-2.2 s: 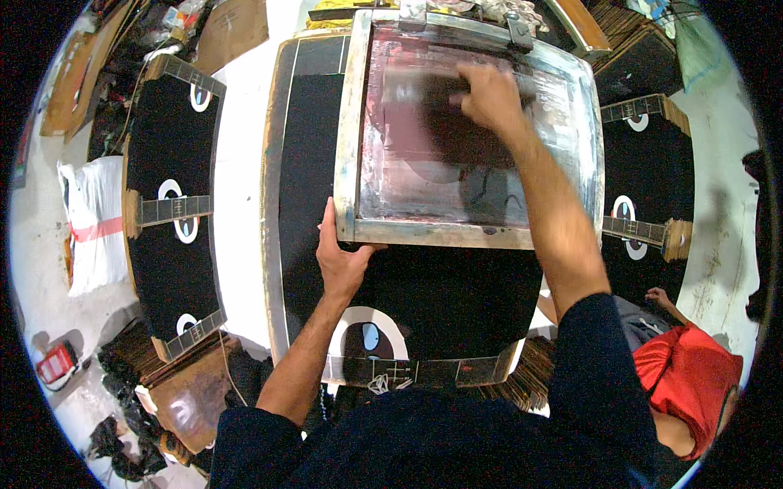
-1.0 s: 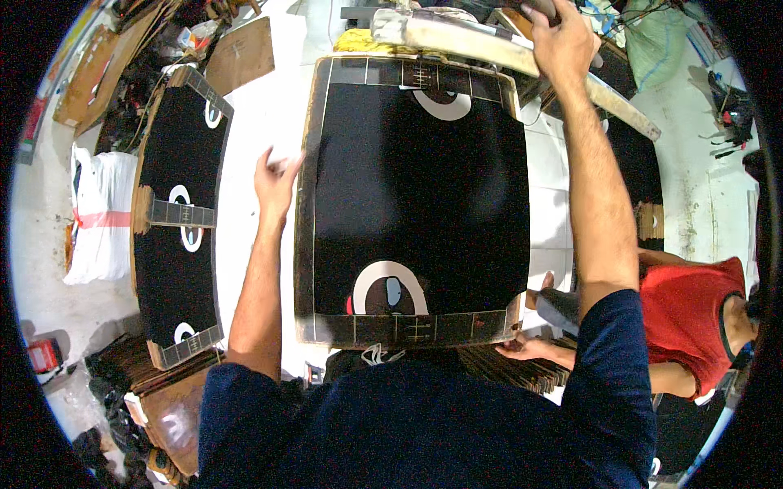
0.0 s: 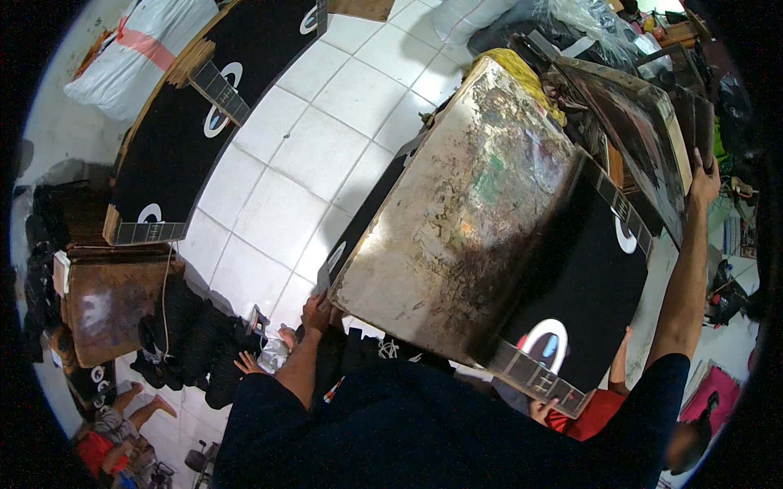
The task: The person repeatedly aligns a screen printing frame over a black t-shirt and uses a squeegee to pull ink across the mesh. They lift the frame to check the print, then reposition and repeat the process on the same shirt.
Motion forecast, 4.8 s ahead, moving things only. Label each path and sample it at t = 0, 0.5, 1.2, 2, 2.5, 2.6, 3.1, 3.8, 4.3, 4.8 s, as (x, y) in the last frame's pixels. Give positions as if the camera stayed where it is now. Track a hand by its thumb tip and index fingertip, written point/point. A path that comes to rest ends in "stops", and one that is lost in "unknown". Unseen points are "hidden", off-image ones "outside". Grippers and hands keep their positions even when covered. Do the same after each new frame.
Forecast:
screen printing frame: (630, 141) (630, 140) (637, 128) (652, 160) (665, 188) (660, 182) (667, 201) (663, 170) (592, 204) (551, 195)
wooden squeegee: (697, 128) (700, 127) (690, 109) hidden hidden hidden hidden hidden (582, 209) (565, 143)
board with black t-shirt: (363, 220) (362, 216) (415, 146) (418, 193) (473, 235) (474, 243) (462, 243) (465, 226) (504, 249) (504, 249)
left hand: (329, 300)/(325, 290) (323, 295)/(323, 289) (386, 171)/(385, 160) (276, 233)/(262, 240) (324, 233)/(324, 252) (340, 241)/(333, 256) (350, 283)/(325, 265) (355, 258)/(322, 236) (506, 170)/(501, 175) (472, 239)/(464, 185)
right hand: (695, 148)/(705, 153) (700, 146)/(709, 149) (693, 131)/(702, 130) (692, 138)/(700, 136) (692, 145)/(699, 142) (691, 144)/(698, 143) (697, 134)/(706, 132) (696, 140)/(704, 138) (585, 223)/(593, 210) (560, 151)/(568, 141)

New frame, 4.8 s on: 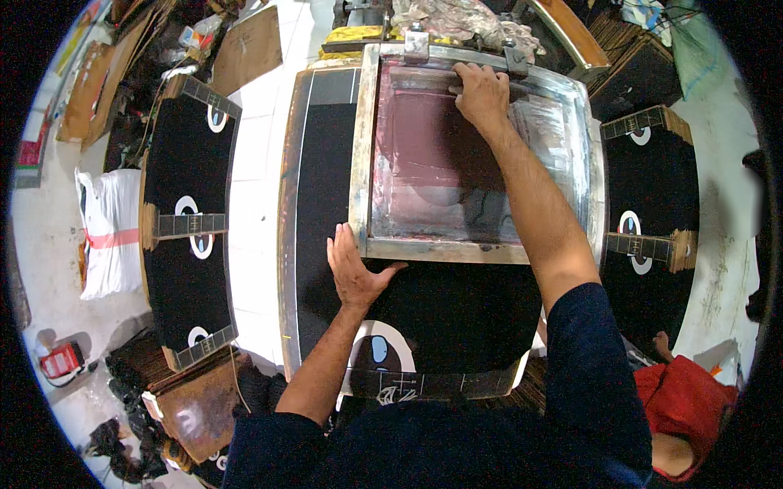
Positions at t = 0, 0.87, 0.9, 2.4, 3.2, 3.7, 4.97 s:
screen printing frame: (477, 156) (473, 164) (473, 165) (478, 160) (553, 94) (579, 42) (562, 31)
wooden squeegee: (459, 78) (458, 129) (456, 144) (452, 161) hidden hidden hidden
left hand: (402, 265)/(347, 225) (397, 267)/(345, 231) (397, 267)/(345, 230) (388, 259)/(342, 223) (260, 221)/(255, 206) (339, 370)/(337, 368) (405, 381)/(391, 361)
right hand: (461, 92)/(460, 73) (461, 138)/(459, 117) (462, 152)/(460, 130) (458, 168)/(458, 151) (587, 6)/outside unknown

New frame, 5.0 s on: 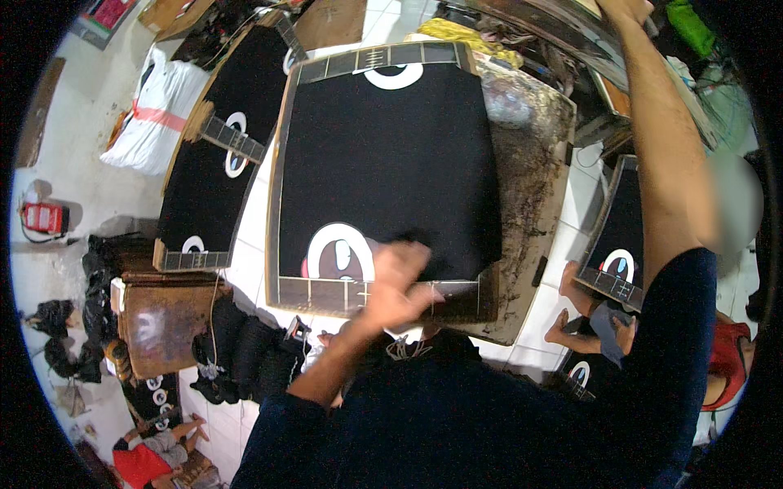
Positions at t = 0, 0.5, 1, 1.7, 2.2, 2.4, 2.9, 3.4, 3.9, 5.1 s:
screen printing frame: (587, 43) hidden hidden hidden hidden (589, 40) (525, 127) (512, 133) stops
wooden squeegee: hidden hidden hidden hidden hidden hidden (517, 114) (514, 71) (516, 71) (511, 105)
board with black t-shirt: (385, 183) (380, 175) (458, 202) (443, 198) (448, 195) (453, 187) stops
left hand: (419, 291)/(413, 262) (252, 244)/(261, 260) (322, 228)/(319, 242) (325, 245)/(305, 240) (329, 243)/(301, 228) (340, 225)/(315, 205) (405, 147)/(409, 156) (436, 195)/(407, 145) (435, 194)/(408, 145) (434, 182)/(408, 139)

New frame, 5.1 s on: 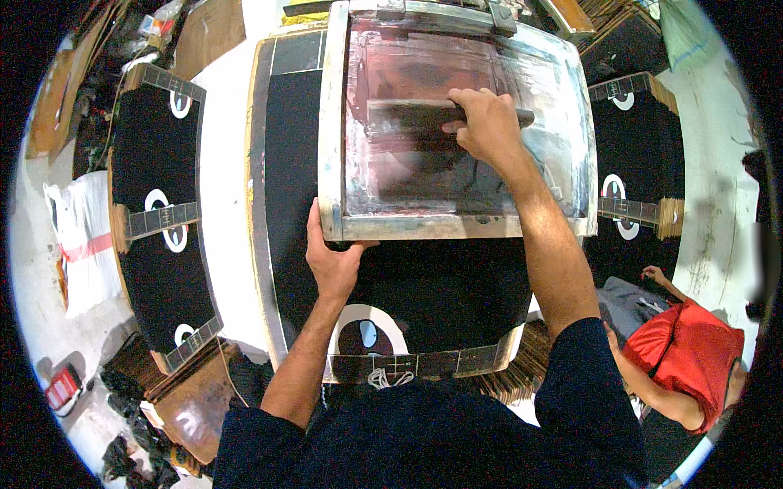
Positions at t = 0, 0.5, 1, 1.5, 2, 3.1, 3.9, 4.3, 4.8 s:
screen printing frame: (458, 125) (449, 117) (446, 111) (451, 123) (531, 17) (519, 137) (480, 110) (481, 120) (438, 107)
wooden squeegee: (445, 116) (438, 42) (438, 31) (441, 19) stops
metal support rod: hidden hidden hidden hidden hidden hidden (458, 287) (486, 271) (584, 288)
left hand: (372, 237)/(317, 198) (374, 239)/(317, 202) (375, 238)/(317, 200) (377, 237)/(321, 195) (235, 217)/(202, 174) (308, 187)/(331, 171) (289, 224)/(305, 218) (290, 211)/(309, 206) (265, 202)/(285, 196)
right hand: (452, 119)/(452, 93) (441, 58)/(440, 34) (445, 41)/(445, 14) (444, 130)/(453, 114) outside (523, 212)/(528, 198) (457, 272)/(447, 271) (505, 257)/(497, 253) (632, 291)/(625, 281)

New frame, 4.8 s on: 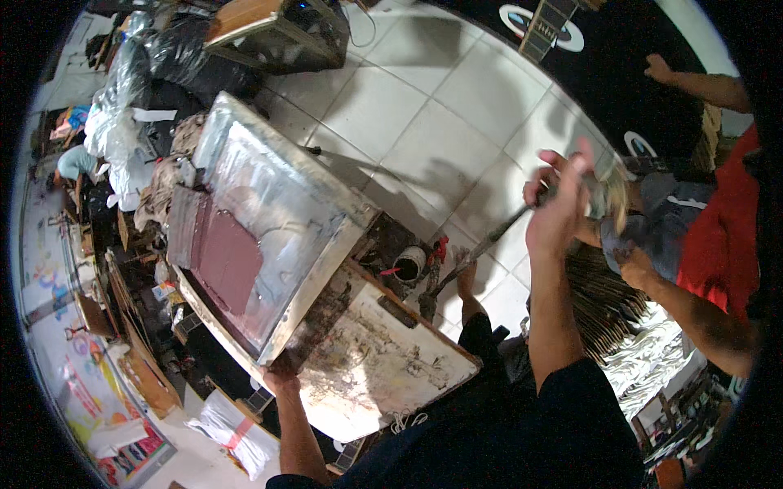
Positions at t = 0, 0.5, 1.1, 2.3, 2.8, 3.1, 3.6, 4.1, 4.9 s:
screen printing frame: (263, 230) (250, 238) (267, 225) (248, 247) stops
metal support rod: (495, 235) (522, 210) (408, 316) hidden hidden hidden hidden hidden hidden
stack of boards with black t-shirts: (218, 357) (218, 357) (218, 357) (218, 357) (218, 357) (218, 357) (218, 357) (224, 362) (248, 323)
left hand: (263, 360)/(271, 348) (255, 375)/(269, 362) (268, 376)/(276, 360) (354, 444)/(357, 443) (300, 414)/(303, 412) (272, 379)/(278, 377) (247, 373)/(250, 370) (278, 417)/(292, 422) (281, 416)/(292, 425)
right hand: (583, 153)/(576, 138) (626, 166)/(591, 139) (368, 340)/(361, 311) (277, 361)/(281, 355) (260, 322)/(263, 316) (203, 318)/(205, 312) (180, 303)/(189, 286) (192, 295)/(195, 288) (183, 295)/(186, 284)

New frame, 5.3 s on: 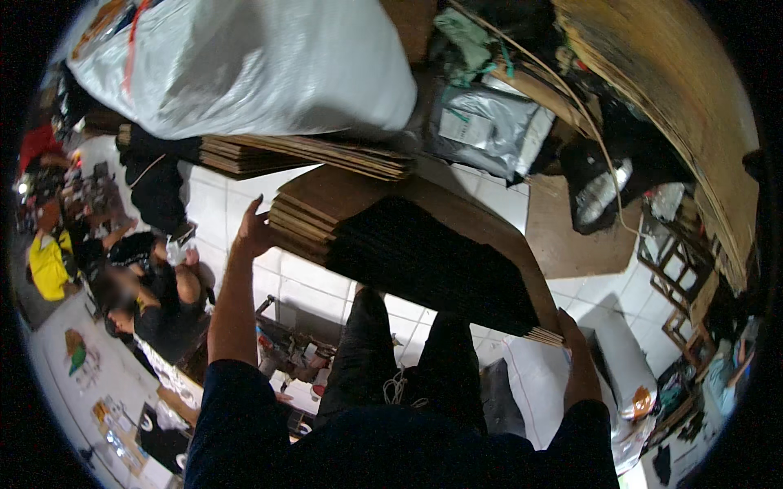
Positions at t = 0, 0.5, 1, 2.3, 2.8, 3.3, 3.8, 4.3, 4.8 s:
stack of boards with black t-shirts: (416, 257) (413, 268) (402, 280) (331, 287) (268, 274) (241, 316) (263, 312) (241, 329) (241, 329)
left hand: (258, 197)/(280, 211) (279, 212)/(272, 211) (272, 199)/(266, 195) (501, 308)/(501, 296) (384, 336)/(389, 333) (343, 371)/(341, 362) (358, 386)/(354, 369) (303, 368)/(308, 365) (210, 337)/(215, 332)
right hand: (558, 310)/(548, 312) (516, 333)/(520, 331) (488, 353)/(491, 353) (233, 290)/(235, 280) (184, 233)/(183, 226) (184, 293)/(185, 282) (253, 247)/(259, 235) (291, 232)/(304, 227) (296, 192)/(317, 156)

